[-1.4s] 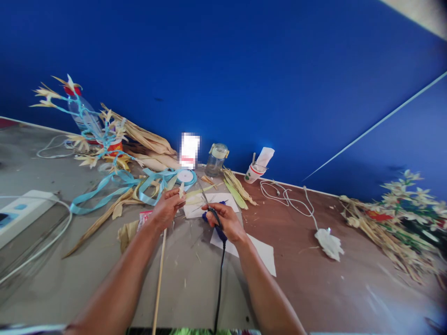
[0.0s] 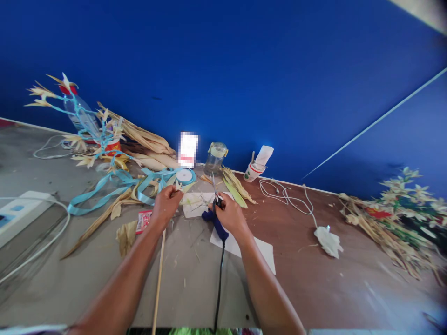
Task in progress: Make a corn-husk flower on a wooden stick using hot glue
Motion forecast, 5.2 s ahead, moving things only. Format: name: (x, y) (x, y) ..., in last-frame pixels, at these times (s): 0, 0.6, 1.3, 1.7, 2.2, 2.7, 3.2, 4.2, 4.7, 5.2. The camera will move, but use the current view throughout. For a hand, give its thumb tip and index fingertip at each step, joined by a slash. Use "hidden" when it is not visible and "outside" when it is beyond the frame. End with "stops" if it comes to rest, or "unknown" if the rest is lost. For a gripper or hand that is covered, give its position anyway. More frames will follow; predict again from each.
black-handled scissors: (216, 195) (208, 187) (218, 187) stops
small folded corn-husk piece: (179, 187) (180, 187) (175, 183) (187, 189) (187, 189) (187, 189) (191, 192) (188, 191) stops
left hand: (183, 191)/(180, 196) (184, 192)/(185, 190) (178, 186)/(180, 195) (191, 194)/(193, 195) (195, 195)/(192, 198) (195, 194)/(193, 195) (199, 198)/(196, 200) (198, 196)/(195, 197) stops
right hand: (213, 204)/(215, 195) (207, 192)/(211, 189) (193, 206)/(191, 202) (204, 202)/(201, 204) (205, 194)/(206, 196) (195, 194)/(197, 197) (200, 196)/(199, 195) (197, 196)/(199, 196) (196, 199)/(195, 198) (195, 195)/(199, 198)

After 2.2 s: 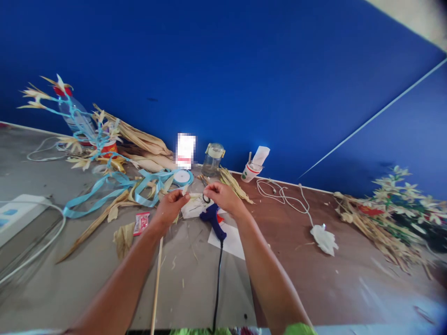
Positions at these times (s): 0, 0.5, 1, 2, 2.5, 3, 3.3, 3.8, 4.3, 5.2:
pale green corn-husk strip: (196, 195) (190, 198) (194, 198) (194, 201) (193, 204) (192, 207) (191, 215) (190, 213) (190, 214) (197, 206)
right hand: (202, 195)/(203, 196) (193, 194)/(194, 198) (197, 197)/(196, 196) (195, 197)/(196, 197) (194, 200)/(192, 199) (193, 196)/(196, 198) (192, 198)/(193, 200) (193, 197)/(195, 201) (194, 198)/(194, 197) (207, 190)/(207, 192)

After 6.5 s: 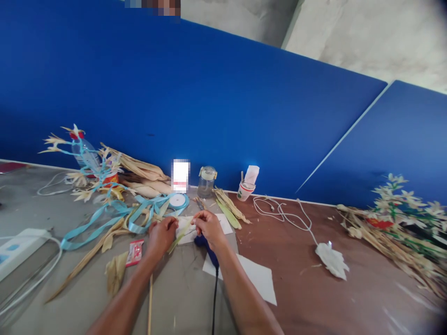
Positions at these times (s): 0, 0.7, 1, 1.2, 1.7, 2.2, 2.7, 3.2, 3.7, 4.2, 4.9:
small folded corn-husk piece: (173, 221) (170, 218) (172, 216) (174, 214) (173, 215) (175, 224) (159, 217) (164, 209) (175, 218) (189, 221) (189, 221)
left hand: (176, 223)/(178, 226) (169, 218)/(171, 216) (171, 216)/(174, 214) (173, 215)/(175, 214) (168, 210)/(170, 207) (161, 209)/(168, 210) (154, 210)/(157, 210) (160, 215)/(162, 215) (177, 216)/(178, 216) (189, 224)/(188, 227) (188, 225)/(186, 227)
right hand: (194, 221)/(194, 219) (195, 219)/(195, 218) (194, 219)/(195, 218) (195, 219)/(195, 218) (187, 222)/(190, 224) (180, 230)/(184, 228) (208, 207)/(210, 208) (181, 243)/(175, 245) (187, 225)/(187, 225) (189, 220)/(192, 223) (191, 225)/(189, 223)

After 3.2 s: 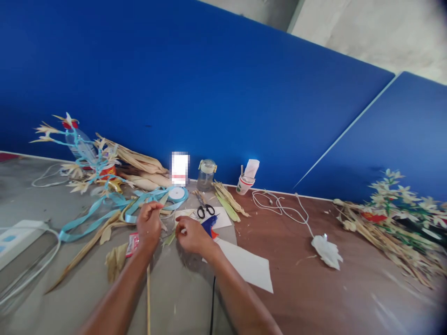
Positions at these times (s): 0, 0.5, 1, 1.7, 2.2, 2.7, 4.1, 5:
small folded corn-husk piece: (163, 202) (175, 211) (189, 214) (189, 213) (188, 213) (174, 205) (184, 212) (188, 212)
wooden stick: (149, 301) (149, 301) (149, 301) (149, 301) (149, 301) (149, 301) (196, 224) (201, 223)
left hand: (159, 208)/(162, 208) (176, 209)/(177, 208) (189, 216)/(187, 220) (187, 217)/(186, 219) (187, 216)/(185, 219) (173, 206)/(171, 206) (182, 212)/(182, 213) (188, 215)/(187, 217)
right hand: (181, 235)/(175, 237) (187, 217)/(187, 218) (189, 213)/(192, 216) (191, 217)/(189, 216) (189, 217)/(188, 217) (181, 226)/(180, 230) (185, 213)/(186, 215) (189, 215)/(189, 213)

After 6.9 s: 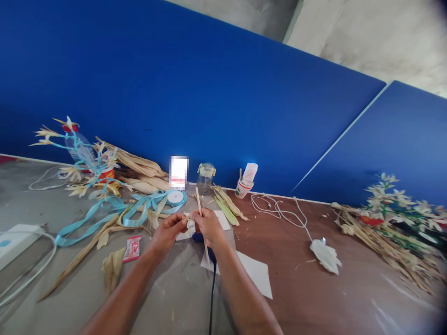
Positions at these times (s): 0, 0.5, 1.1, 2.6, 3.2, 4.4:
wooden stick: (203, 229) (206, 229) (225, 238) hidden hidden hidden
right hand: (191, 213)/(193, 218) (197, 208)/(191, 209) (189, 215)/(188, 224) (193, 215)/(199, 236) (201, 206)/(199, 225) (194, 218)/(197, 237)

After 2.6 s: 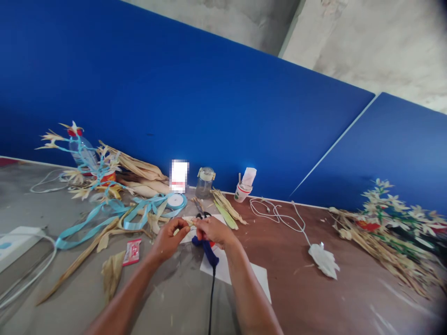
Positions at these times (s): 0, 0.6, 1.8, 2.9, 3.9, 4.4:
right hand: (193, 219)/(199, 239) (201, 210)/(199, 228) (194, 221)/(197, 240) (200, 220)/(206, 241) (191, 222)/(191, 238) (194, 221)/(196, 243)

